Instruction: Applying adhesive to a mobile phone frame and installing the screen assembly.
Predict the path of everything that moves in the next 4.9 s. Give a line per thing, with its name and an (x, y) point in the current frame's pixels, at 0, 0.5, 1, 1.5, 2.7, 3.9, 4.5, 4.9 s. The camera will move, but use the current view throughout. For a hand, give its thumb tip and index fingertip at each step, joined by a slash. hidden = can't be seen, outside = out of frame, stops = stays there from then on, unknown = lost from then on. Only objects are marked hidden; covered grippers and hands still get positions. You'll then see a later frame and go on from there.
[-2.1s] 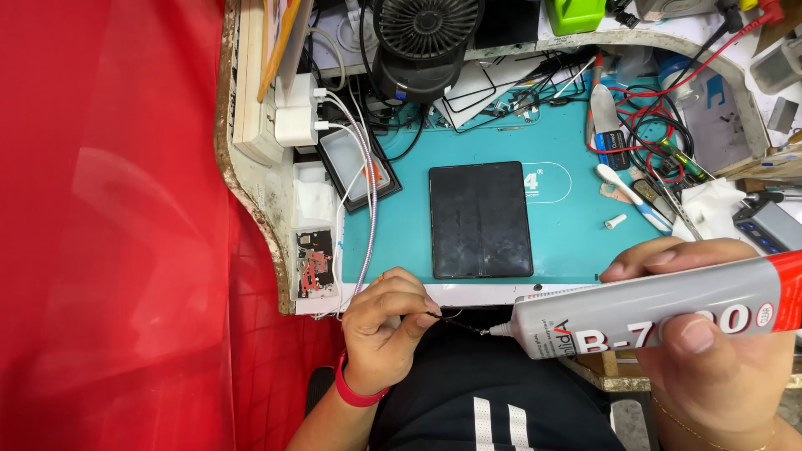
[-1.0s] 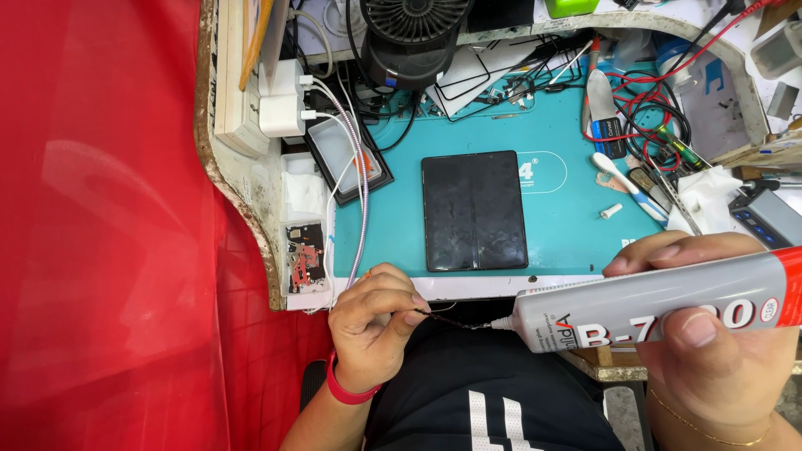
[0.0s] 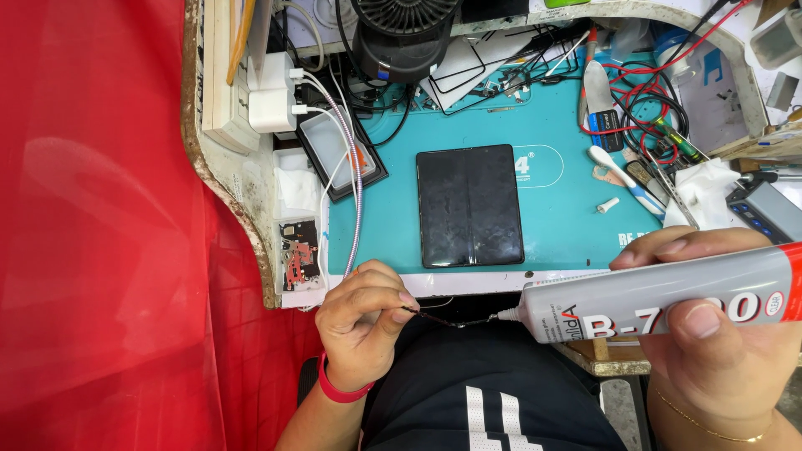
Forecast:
grey and red B-7000 glue tube: (662, 297) (658, 301) (661, 296) (668, 298) (676, 293) (678, 288) (683, 286) (687, 284)
thin black phone bezel frame: (451, 318) (452, 318) (450, 314) (450, 312) (451, 305) (449, 300) stops
left hand: (409, 306)/(410, 305) (411, 306)/(413, 305) (402, 305)/(404, 301) (398, 306)/(403, 302) (389, 302)/(392, 301) (382, 303)/(385, 299) (376, 302)/(380, 298) (372, 300)/(376, 296)
right hand: (686, 309)/(679, 255) (686, 313)/(680, 258) (687, 309)/(680, 255) (687, 306)/(683, 257) (690, 300)/(691, 257) (692, 293)/(692, 256) (693, 287)/(688, 254) (691, 284)/(688, 254)

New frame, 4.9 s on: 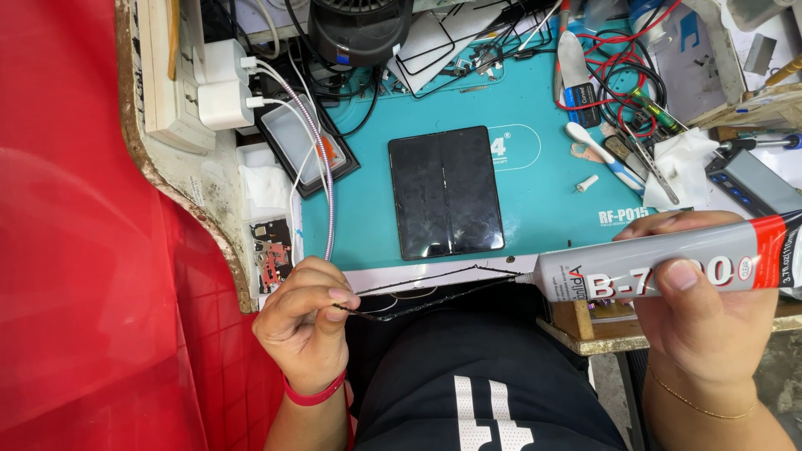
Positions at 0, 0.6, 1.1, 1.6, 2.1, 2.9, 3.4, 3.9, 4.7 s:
grey and red B-7000 glue tube: (668, 264) (674, 262) (729, 250) (632, 261) (689, 255) (608, 335) (798, 191) (719, 268) (706, 277)
thin black phone bezel frame: (421, 292) (422, 290) (408, 282) (419, 247) (442, 243) (507, 286) (451, 277) (482, 287) (473, 292)
left hand: (340, 305)/(346, 300) (333, 307)/(336, 299) (303, 286)/(310, 280) (322, 247)/(331, 242) (322, 303)/(322, 215) (501, 283)/(503, 289) (447, 283)/(451, 295) (473, 290)/(475, 302) (478, 288)/(477, 300)
right hand: (672, 266)/(668, 233) (673, 262)/(673, 234) (755, 251)/(736, 212) (534, 250)/(559, 242) (572, 230)/(604, 224) (522, 299)/(538, 290) outside/(788, 129) outside/(745, 216) (798, 281)/(718, 229)

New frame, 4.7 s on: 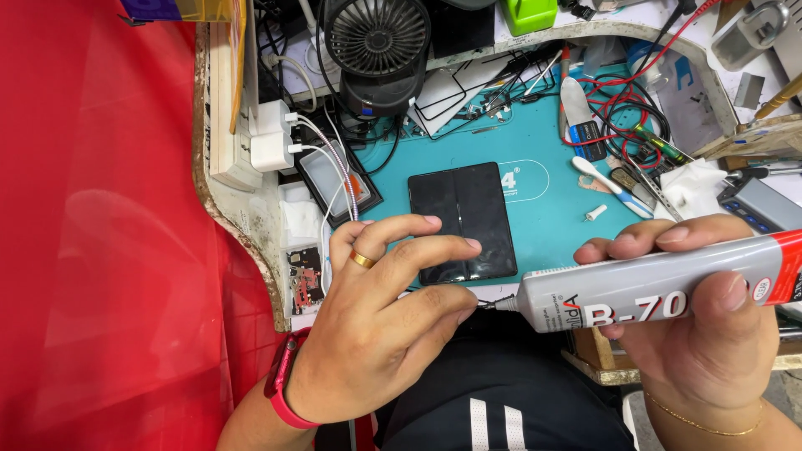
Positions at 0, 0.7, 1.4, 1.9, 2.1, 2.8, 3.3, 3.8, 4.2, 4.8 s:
grey and red B-7000 glue tube: (662, 286) (666, 285) (660, 280) (660, 280) (660, 279) (660, 277) (667, 270) (660, 268) stops
thin black phone bezel frame: (461, 298) (468, 292) (451, 292) (449, 289) (450, 288) (445, 284) stops
left hand: (466, 295)/(464, 305) (466, 297)/(464, 307) (462, 295)/(459, 308) (457, 294)/(454, 303) (455, 297)/(456, 303) (444, 291)/(448, 300) (442, 286)/(446, 292) stops
right hand: (729, 284)/(674, 245) (728, 280)/(677, 248) (710, 277)/(667, 246) (704, 273)/(664, 248) (703, 272)/(662, 247) (696, 267)/(659, 244) (703, 258)/(665, 237) (695, 255)/(659, 235) (691, 256)/(657, 239) (687, 261)/(656, 243)

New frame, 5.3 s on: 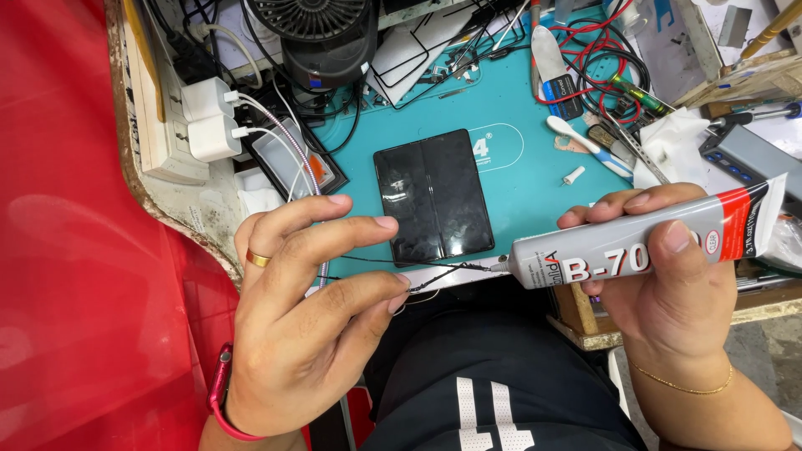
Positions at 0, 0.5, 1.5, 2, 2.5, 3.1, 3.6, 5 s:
grey and red B-7000 glue tube: (640, 246) (645, 244) (636, 241) (632, 239) (650, 245) (596, 240) (565, 283) (629, 244)
thin black phone bezel frame: (405, 272) (406, 271) (401, 269) (397, 269) (429, 250) (418, 230) (460, 244) (453, 282)
left hand: (393, 282)/(399, 292) (391, 283)/(397, 292) (384, 282)/(391, 291) (379, 281)/(387, 290) (366, 267)/(364, 263) (318, 226)/(310, 220) (419, 287)/(410, 249) (448, 287)/(442, 290)
right hand: (668, 233)/(637, 213) (676, 232)/(642, 212) (663, 227)/(635, 211) (657, 223)/(629, 208) (654, 235)/(640, 206) (505, 239)/(521, 231) (547, 281)/(524, 266) (722, 221)/(642, 186)

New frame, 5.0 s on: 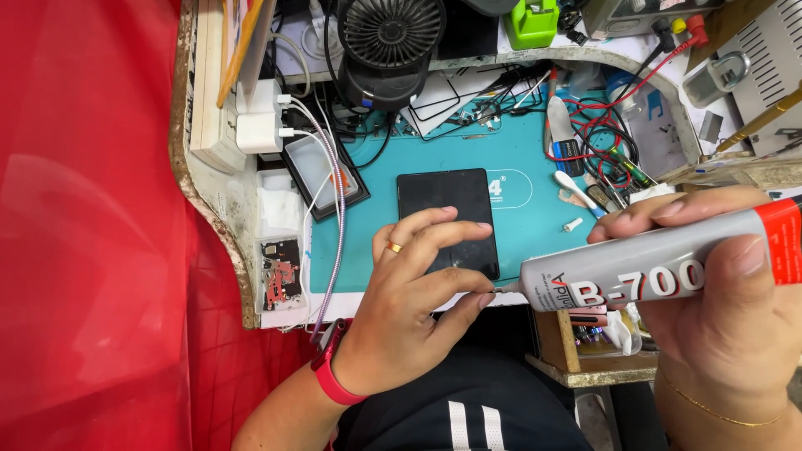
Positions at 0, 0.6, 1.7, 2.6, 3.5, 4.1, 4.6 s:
grey and red B-7000 glue tube: (662, 264) (659, 266) (674, 269) (682, 268) (692, 267) (703, 264) (716, 263)
left hand: (490, 291)/(486, 293) (489, 290)/(486, 292) (484, 289)/(481, 297) (476, 286)/(475, 293) (470, 288)/(471, 296) (465, 288)/(469, 293) (472, 289)/(473, 294)
right hand: (746, 245)/(670, 223) (746, 245)/(673, 226) (763, 250)/(691, 229) (768, 247)/(700, 230) (772, 245)/(699, 232) (783, 241)/(712, 229) (781, 240)/(715, 227)

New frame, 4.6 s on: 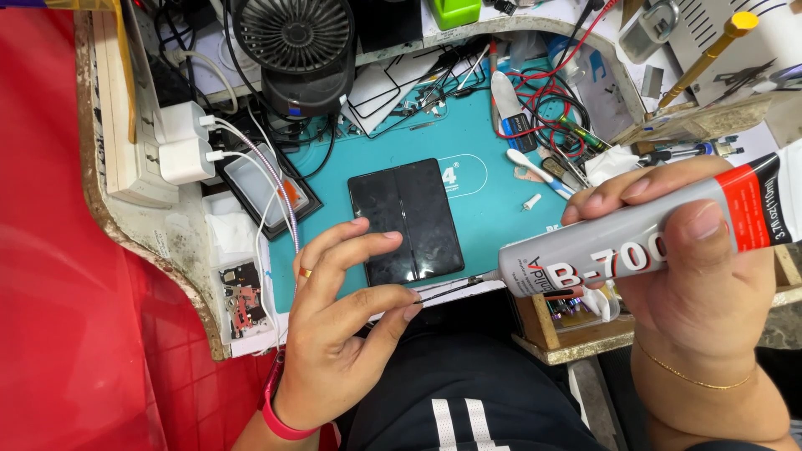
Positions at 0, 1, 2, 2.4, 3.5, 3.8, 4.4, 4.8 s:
grey and red B-7000 glue tube: (644, 241) (664, 233) (664, 231) (683, 226) (696, 221) (698, 222) (707, 220) (711, 219)
thin black phone bezel frame: (439, 289) (444, 284) (446, 283) (448, 279) (453, 275) stops
left hand: (414, 298)/(414, 304) (409, 297)/(413, 302) (408, 295)/(411, 297) (403, 296)/(406, 295) (400, 296)/(400, 296) stops
right hand: (697, 212)/(643, 200) (716, 207)/(660, 199) (712, 205)/(661, 196) (729, 204)/(678, 193) (750, 194)/(697, 189) (750, 196)/(696, 188) (755, 193)/(704, 186) (770, 189)/(712, 185)

